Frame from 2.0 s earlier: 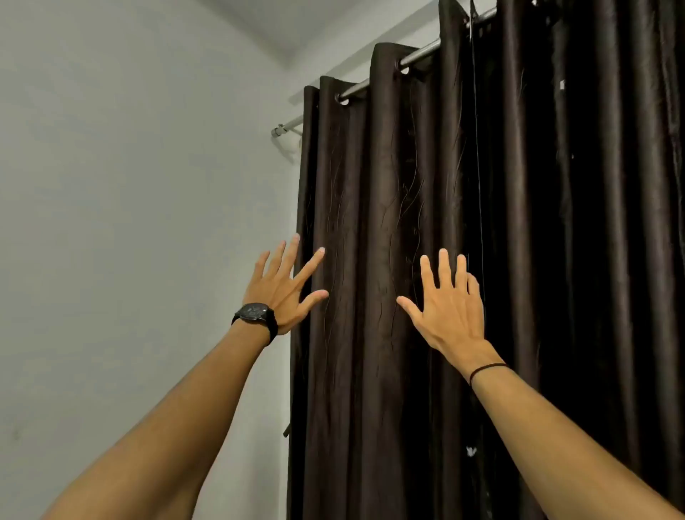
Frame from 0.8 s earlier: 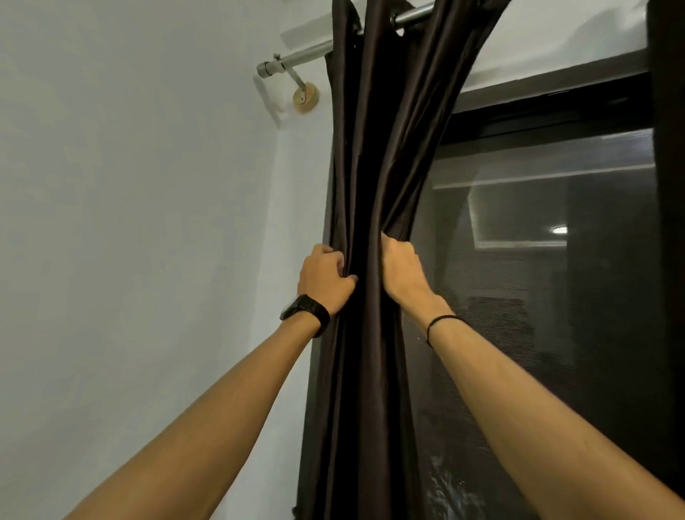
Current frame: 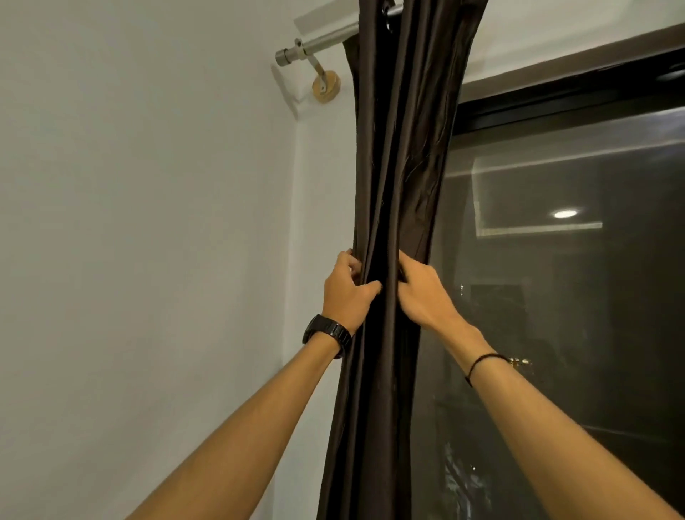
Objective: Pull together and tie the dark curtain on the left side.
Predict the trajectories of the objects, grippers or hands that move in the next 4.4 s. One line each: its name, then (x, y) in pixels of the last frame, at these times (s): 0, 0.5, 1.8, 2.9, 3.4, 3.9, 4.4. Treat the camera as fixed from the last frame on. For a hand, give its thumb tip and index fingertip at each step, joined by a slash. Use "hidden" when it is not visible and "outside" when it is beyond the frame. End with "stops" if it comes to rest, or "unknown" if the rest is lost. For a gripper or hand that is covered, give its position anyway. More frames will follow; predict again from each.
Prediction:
dark brown curtain: (387, 273) (408, 314) (419, 313) (395, 421) (417, 437) (409, 423) (398, 416)
left hand: (375, 285)/(362, 276) (391, 352)/(396, 311) (400, 316)/(381, 307) (371, 438)/(406, 450) (413, 483)/(401, 463) outside outside
right hand: (393, 278)/(377, 252) (435, 378)/(431, 318) (411, 330)/(454, 281) (398, 492)/(404, 468) outside/(416, 499) outside/(410, 515) outside

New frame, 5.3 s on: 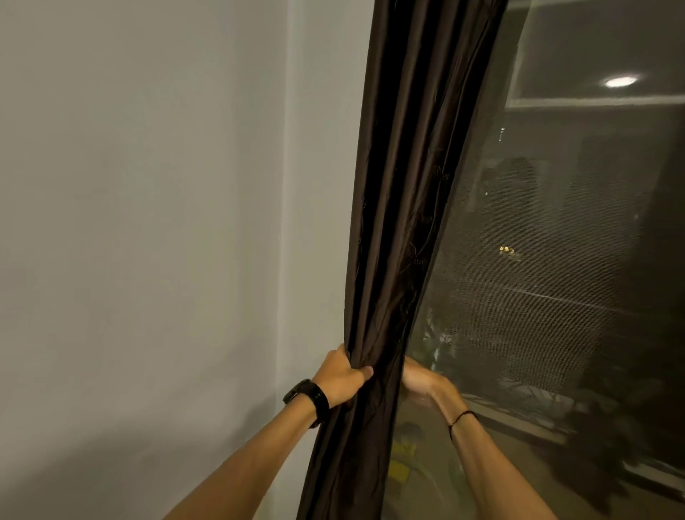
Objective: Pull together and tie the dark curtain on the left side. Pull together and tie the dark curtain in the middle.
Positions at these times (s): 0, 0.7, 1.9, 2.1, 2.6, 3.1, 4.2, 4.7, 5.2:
dark brown curtain: (391, 263) (441, 303) (512, 347) (527, 356) (466, 345) (383, 357) (370, 354) hidden hidden
left hand: (369, 366)/(364, 345) (405, 350)/(400, 368) (428, 388)/(427, 376) (422, 402)/(437, 402) (403, 399)/(407, 401) (381, 391)/(387, 396) (381, 377)/(382, 376) (514, 285)/(512, 233) outside
right hand: (366, 358)/(360, 350) (417, 364)/(409, 383) (460, 394)/(448, 385) (437, 381)/(436, 373) (418, 415)/(421, 390) (403, 401)/(404, 395) (444, 417)/(452, 428) (531, 296)/(565, 254) outside

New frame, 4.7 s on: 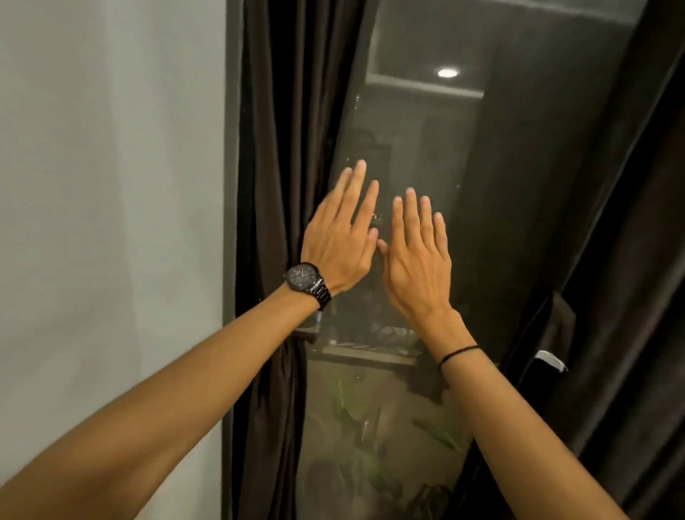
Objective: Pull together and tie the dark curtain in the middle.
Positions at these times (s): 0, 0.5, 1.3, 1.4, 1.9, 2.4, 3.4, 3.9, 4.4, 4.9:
dark brown curtain: (610, 311) (610, 311) (610, 311) outside outside outside outside outside outside outside
left hand: (371, 229)/(367, 185) (530, 168)/(519, 119) outside outside outside outside outside outside outside (683, 21)/outside
right hand: (383, 237)/(405, 202) (542, 179)/(577, 136) outside outside outside outside outside outside outside outside

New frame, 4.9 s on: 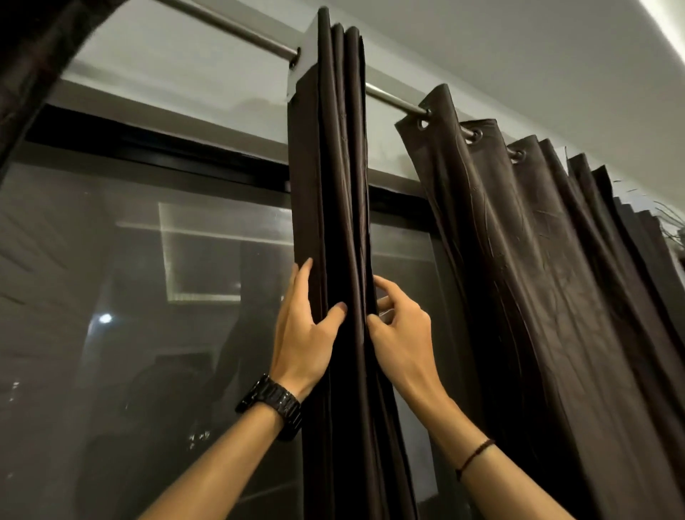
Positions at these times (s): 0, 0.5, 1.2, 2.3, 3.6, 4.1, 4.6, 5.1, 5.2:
dark brown curtain: (342, 295) (351, 342) (356, 467) outside outside outside outside outside outside
left hand: (343, 301)/(310, 255) (333, 371)/(319, 357) outside outside outside outside outside outside outside
right hand: (372, 314)/(367, 273) (392, 392)/(376, 379) outside/(367, 489) outside outside outside outside outside outside

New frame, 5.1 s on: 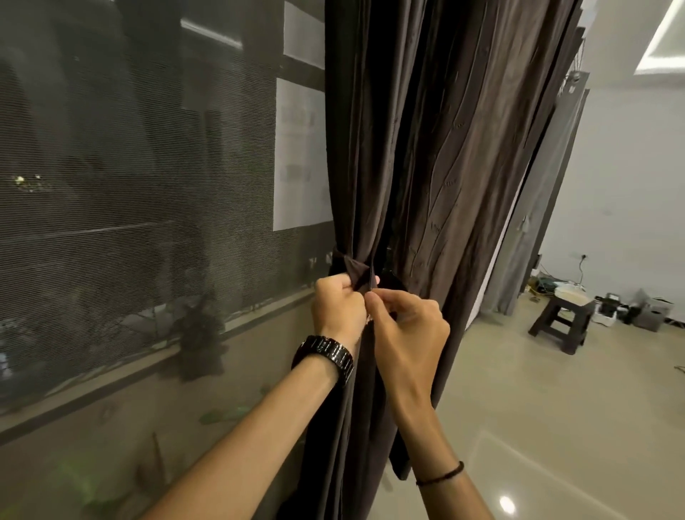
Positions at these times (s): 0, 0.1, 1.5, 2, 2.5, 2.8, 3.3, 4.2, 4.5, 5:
dark brown curtain: (359, 247) (359, 248) (360, 247) (366, 241) (359, 239) (365, 242) (370, 246) outside stops
left hand: (357, 302)/(376, 288) (357, 301)/(372, 296) (357, 283)/(354, 272) (363, 287)/(363, 283) (357, 288)/(360, 289) (358, 292)/(353, 296) (351, 278)/(351, 284) (398, 246)/(414, 236) (462, 167)/(469, 118) (510, 62)/(521, 7)
right hand: (371, 293)/(369, 288) (365, 298)/(363, 294) (398, 279)/(391, 287) (368, 262)/(370, 260) (358, 294)/(353, 260) (338, 300)/(369, 298) (386, 279)/(381, 254) (409, 243)/(414, 221) (462, 179)/(469, 147) (498, 86)/(508, 54)

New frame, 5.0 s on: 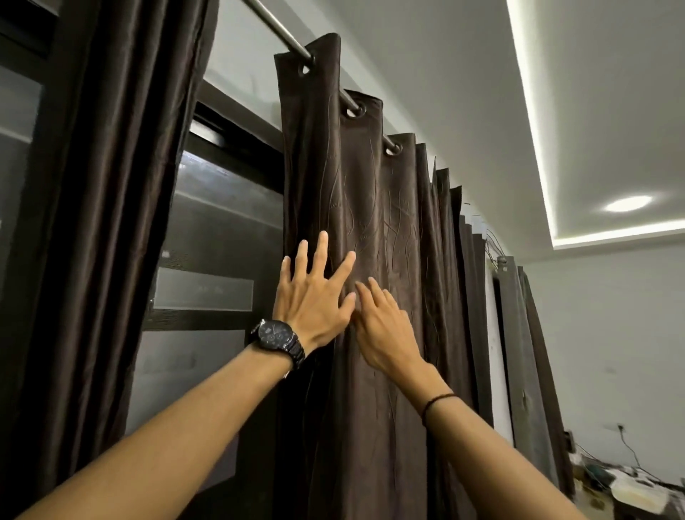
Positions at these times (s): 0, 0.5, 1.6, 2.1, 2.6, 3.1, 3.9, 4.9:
dark brown patterned curtain: (359, 300) (346, 263) (333, 257) (337, 257) (306, 272) (303, 336) (294, 452) (296, 462)
left hand: (353, 292)/(349, 249) (337, 244)/(344, 192) (303, 223)/(300, 176) (336, 230)/(317, 178) (309, 220)/(300, 179) (317, 301)/(308, 251) (252, 483)/(253, 454) outside
right hand: (355, 310)/(361, 281) (368, 265)/(374, 262) (314, 218)/(330, 230) (379, 239)/(399, 232) (320, 207)/(319, 210) (323, 330)/(340, 278) (341, 463)/(339, 430) outside

